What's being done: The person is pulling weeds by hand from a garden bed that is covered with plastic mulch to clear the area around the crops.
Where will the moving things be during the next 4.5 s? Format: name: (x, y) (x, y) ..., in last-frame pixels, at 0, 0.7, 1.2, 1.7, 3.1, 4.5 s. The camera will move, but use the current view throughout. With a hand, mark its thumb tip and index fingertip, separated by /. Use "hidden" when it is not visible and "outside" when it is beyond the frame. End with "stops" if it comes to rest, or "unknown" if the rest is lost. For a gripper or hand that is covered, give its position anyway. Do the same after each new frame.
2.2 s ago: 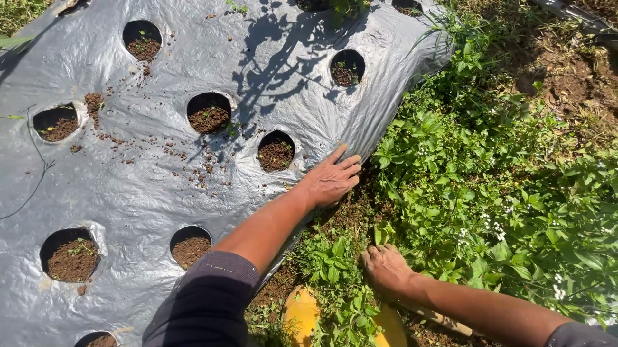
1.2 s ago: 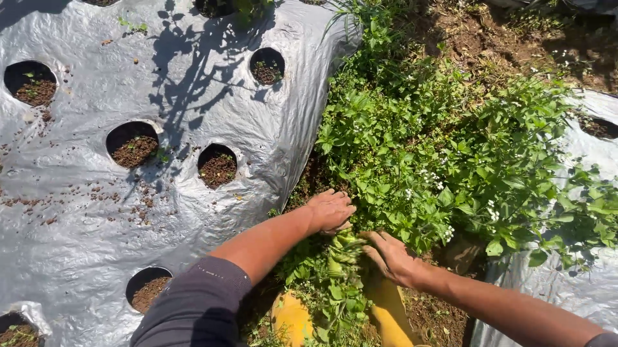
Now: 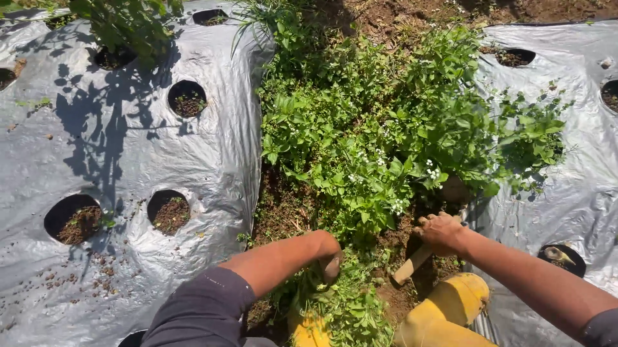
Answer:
wooden-handled hoe: (430, 246) (426, 234) stops
left hand: (326, 282)/(323, 278) (331, 277)/(328, 276) (308, 234)/(302, 236) (310, 233)/(307, 235) (301, 242)/(298, 242) (298, 242)/(297, 242)
right hand: (430, 240)/(429, 237) (345, 215)/(351, 217) (362, 221)/(359, 220) (358, 239)/(369, 242) (364, 264)/(371, 256) (354, 246)/(349, 244)

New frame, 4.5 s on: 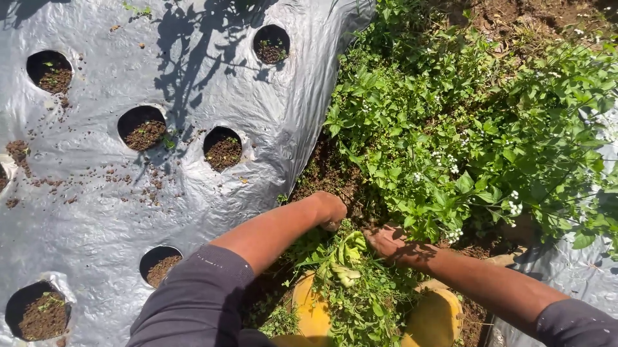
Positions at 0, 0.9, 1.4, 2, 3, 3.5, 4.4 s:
leafy weed stalk: hidden hidden hidden hidden (458, 216) (436, 310) (451, 302)
left hand: (330, 225)/(330, 224) (338, 222)/(336, 221) (346, 220)/(345, 222) (355, 225)/(353, 224) (369, 232)/(365, 230) (356, 219)/(355, 221) (354, 218)/(349, 219)
right hand: (382, 249)/(378, 245) (409, 235)/(416, 239) (411, 234)/(417, 240) (416, 264)/(421, 276) (419, 218)/(428, 228) (408, 253)/(395, 240) (386, 260)/(390, 244)

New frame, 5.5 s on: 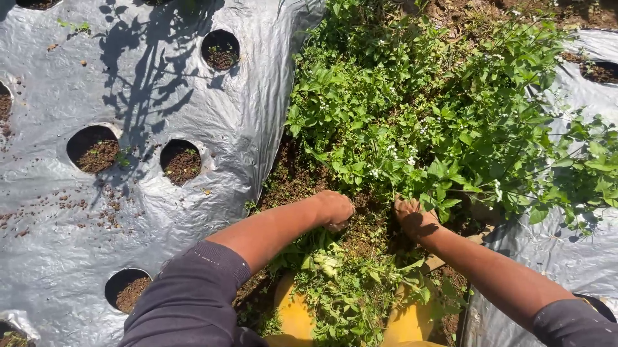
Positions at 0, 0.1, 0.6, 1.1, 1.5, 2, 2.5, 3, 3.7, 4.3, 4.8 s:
left hand: (344, 221)/(338, 223) (344, 220)/(337, 222) (340, 214)/(336, 221) (329, 213)/(330, 219) (331, 212)/(331, 219) (328, 215)/(326, 220) (331, 213)/(329, 219) (331, 212)/(328, 218) (329, 214)/(325, 218) (328, 213)/(324, 216) (320, 211)/(316, 216)
right hand: (397, 211)/(404, 202) (395, 209)/(400, 203) (370, 254)/(382, 262) (381, 216)/(385, 214) (383, 260)/(395, 264) (366, 215)/(368, 210) (363, 215)/(369, 217) (379, 229)/(381, 220) (381, 241)/(388, 235) (363, 191)/(360, 184) (340, 213)/(360, 217)

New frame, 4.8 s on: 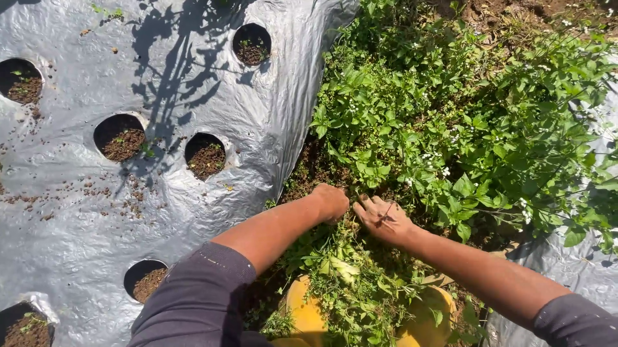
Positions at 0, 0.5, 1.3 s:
right hand: (355, 214)/(375, 219) (377, 198)/(377, 192) (401, 234)/(412, 230)

